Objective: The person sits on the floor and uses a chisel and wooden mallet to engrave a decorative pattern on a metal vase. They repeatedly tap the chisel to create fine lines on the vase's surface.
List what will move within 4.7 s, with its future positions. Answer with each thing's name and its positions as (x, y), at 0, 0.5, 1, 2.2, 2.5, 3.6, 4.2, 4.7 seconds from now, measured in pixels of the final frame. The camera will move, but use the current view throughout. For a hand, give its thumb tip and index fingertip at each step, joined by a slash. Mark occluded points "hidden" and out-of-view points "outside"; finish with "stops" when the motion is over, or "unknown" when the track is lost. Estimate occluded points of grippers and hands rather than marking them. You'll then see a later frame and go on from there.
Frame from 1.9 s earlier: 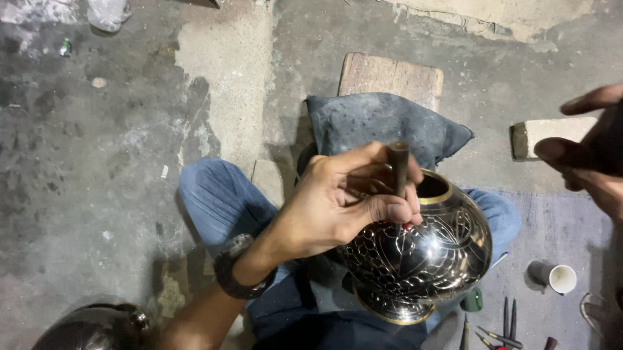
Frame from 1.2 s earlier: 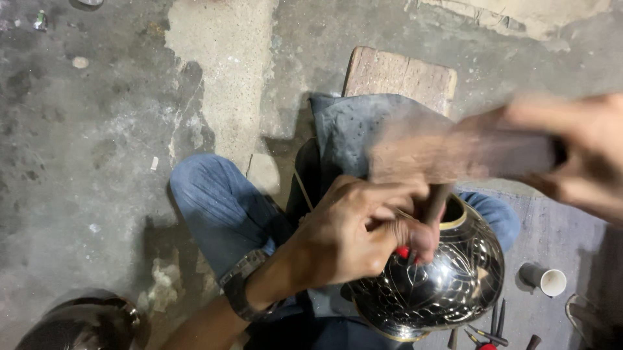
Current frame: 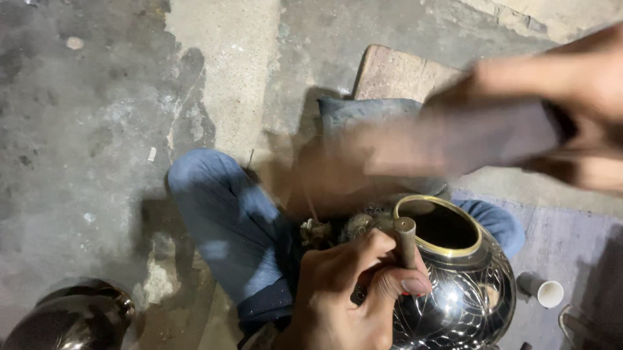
metal engraving chisel: (407, 253) (398, 264) (391, 267) (434, 236) (465, 251) (406, 212) (371, 221) (367, 225)
flat wooden mallet: (428, 151) (349, 128) (351, 177) outside outside (492, 112) (387, 122) (378, 126)
left hand: (417, 262)/(406, 272) (417, 279)/(407, 276) (414, 273)/(399, 278) (426, 263)/(453, 228) (438, 252)/(473, 257) (404, 226)/(408, 217) (388, 233)/(383, 225) (386, 237)/(377, 232)
right hand: (530, 167)/(455, 124) (421, 155)/(368, 91) (484, 144)/(413, 145) (544, 199)/(581, 181) (551, 216)/(581, 196) (513, 152)/(490, 104) (470, 132)/(399, 95) (445, 132)/(409, 94)

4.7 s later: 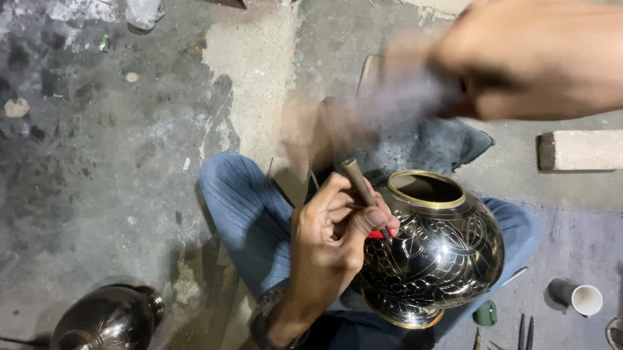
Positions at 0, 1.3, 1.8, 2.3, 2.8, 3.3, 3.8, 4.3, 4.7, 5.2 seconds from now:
metal engraving chisel: (367, 196) (405, 190) (464, 218) (472, 244) (473, 265) (452, 225) (410, 215) (365, 221) (365, 223) (357, 228)
flat wooden mallet: (375, 115) (579, 90) hidden hidden hidden outside (545, 90) (309, 103) (291, 104) (343, 178)
left hand: (384, 206)/(377, 203) (409, 208)/(419, 193) (442, 227)/(474, 214) (429, 238)/(478, 231) (432, 259)/(482, 262) (426, 223)/(447, 224) (392, 217)/(414, 222) (370, 225)/(372, 225) (380, 228)/(376, 231) (376, 235)/(372, 230)
right hand: (432, 113)/(400, 86) (519, 152)/(550, 82) (563, 218)/(594, 192) (569, 237)/(597, 212) (572, 254)/(597, 228) (555, 194)/(569, 156) (465, 149)/(460, 97) (450, 114)/(374, 114) (458, 123)/(388, 127) (407, 136)/(377, 135)

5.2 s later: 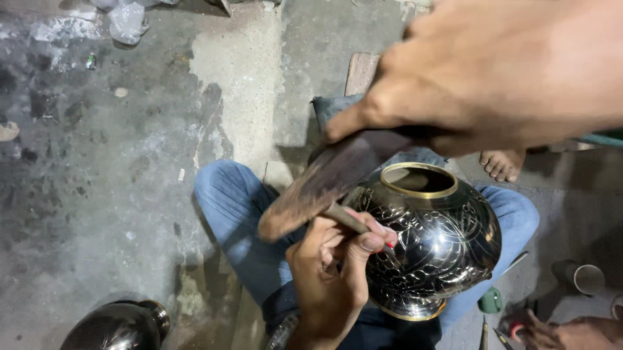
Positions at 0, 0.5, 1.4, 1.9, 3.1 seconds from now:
metal engraving chisel: (354, 226) (339, 239) (430, 197) (432, 212) (400, 212)
flat wooden mallet: (336, 177) (257, 222) (555, 90) (581, 115) (484, 121)
left hand: (374, 231)/(369, 226) (368, 244)/(350, 237) (409, 206)/(432, 199) (416, 224)/(421, 217) (384, 216)/(414, 211)
right hand: (396, 130)/(367, 132) (345, 134)/(334, 118) (528, 140)/(527, 93) (529, 146)/(517, 119) (529, 148)/(506, 88)

